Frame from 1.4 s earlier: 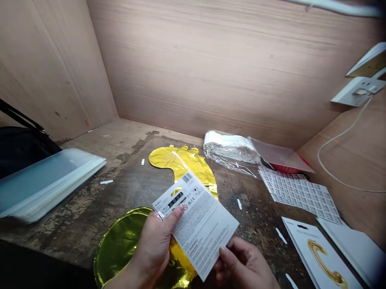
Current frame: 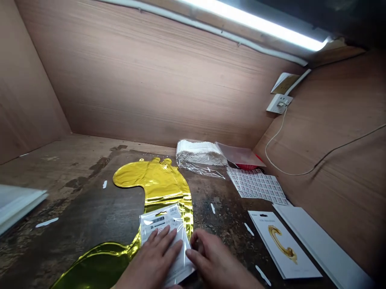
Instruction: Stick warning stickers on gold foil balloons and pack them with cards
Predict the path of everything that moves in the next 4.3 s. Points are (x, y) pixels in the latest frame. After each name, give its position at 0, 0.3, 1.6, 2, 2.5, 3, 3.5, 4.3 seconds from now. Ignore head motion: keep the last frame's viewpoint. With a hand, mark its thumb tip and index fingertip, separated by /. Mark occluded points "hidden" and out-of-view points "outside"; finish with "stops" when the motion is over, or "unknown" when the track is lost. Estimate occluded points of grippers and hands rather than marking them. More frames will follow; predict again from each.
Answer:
white printed packaging card: (166, 241) (166, 234) hidden (165, 233) (165, 235) (164, 237) stops
white straw: hidden hidden (213, 277) (198, 255) hidden hidden hidden hidden
left hand: (172, 285)/(181, 243) (172, 257)/(177, 237) unknown
right hand: (190, 247)/(192, 247) (195, 166)/(196, 162) outside (207, 270)/(206, 284) (197, 262)/(199, 258) (196, 263)/(194, 256) (193, 255)/(186, 249) (184, 274)/(177, 266)

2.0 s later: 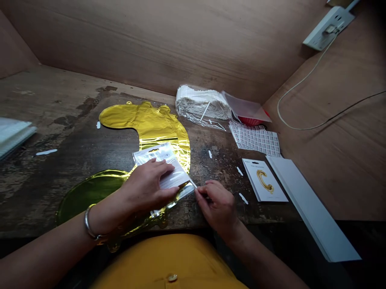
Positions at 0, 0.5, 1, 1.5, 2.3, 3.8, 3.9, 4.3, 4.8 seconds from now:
left hand: (178, 187)/(177, 172) (174, 192)/(175, 161) (175, 193)/(175, 162) (174, 192)/(178, 165) (135, 217)/(153, 206) (133, 213)/(151, 203) (136, 213)/(152, 203) (146, 205)/(149, 210) (156, 205)/(162, 200)
right hand: (199, 191)/(197, 199) (190, 188)/(193, 185) (189, 188)/(188, 184) (187, 183)/(182, 179) (179, 193)/(173, 188) (151, 205)/(149, 210) (152, 206)/(150, 210) (208, 204)/(210, 212) (228, 242)/(226, 248)

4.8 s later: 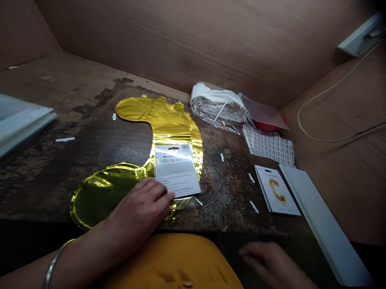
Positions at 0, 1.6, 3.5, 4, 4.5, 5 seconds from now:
white printed packaging card: (177, 170) (168, 167) (64, 76) (53, 59) (57, 59) (57, 59)
clear plastic sleeve: (177, 174) (168, 168) (64, 76) (53, 59) (57, 59) (57, 59)
gold foil letter balloon: (178, 144) (178, 144) (178, 144) (178, 144) (178, 144) (171, 154)
left hand: (168, 204)/(174, 200) (161, 190)/(160, 184) (69, 81)/(64, 73) (82, 82)/(75, 77) (97, 86)/(95, 85) (110, 166)/(109, 165)
right hand: (238, 250)/(234, 257) (251, 224)/(243, 213) unknown

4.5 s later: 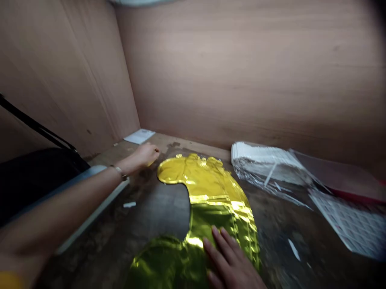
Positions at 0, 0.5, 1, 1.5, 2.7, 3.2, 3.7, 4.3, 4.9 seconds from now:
gold foil letter balloon: (220, 222) (222, 237) (223, 246) hidden outside (246, 275) (244, 269) (227, 249) (227, 247)
left hand: (161, 160)/(159, 158) (162, 249)/(159, 244) (174, 246)/(169, 251) unknown
right hand: (214, 270)/(205, 243) outside/(229, 265) outside/(237, 265) outside/(266, 274) outside (225, 217)/(230, 224) (224, 214)/(227, 222) (221, 277)/(213, 241) (220, 276)/(213, 237)

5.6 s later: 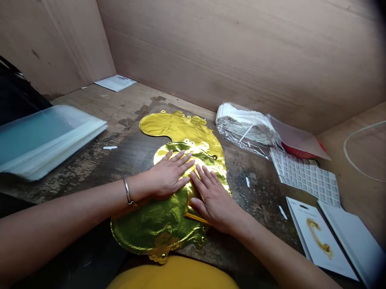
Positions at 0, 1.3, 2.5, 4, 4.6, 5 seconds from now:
gold foil letter balloon: (202, 178) (202, 175) (201, 174) (187, 203) (181, 208) (183, 185)
left hand: (189, 178)/(195, 162) (194, 189)/(195, 161) (184, 137)/(184, 137) (175, 210)/(181, 209) (165, 216)/(169, 215) (162, 192)/(161, 183)
right hand: (189, 204)/(188, 177) (210, 194)/(202, 174) (212, 163)/(213, 139) (215, 229)/(209, 212) (212, 216)/(208, 212) (209, 200)/(208, 200)

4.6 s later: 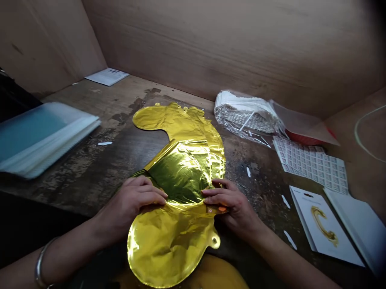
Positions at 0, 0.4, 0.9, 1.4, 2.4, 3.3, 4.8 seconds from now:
gold foil letter balloon: (178, 201) (180, 178) (180, 175) (180, 174) (176, 171) (183, 198) (180, 176)
left hand: (162, 209)/(166, 207) (158, 185)/(158, 177) (159, 185)/(167, 180) (157, 184)/(163, 173) (159, 176)/(145, 144) unknown
right hand: (210, 207)/(205, 203) (207, 191)/(206, 191) (205, 190)/(208, 200) (201, 188)/(203, 177) (195, 194)/(182, 181) (204, 217)/(195, 203) (177, 187)/(180, 166)

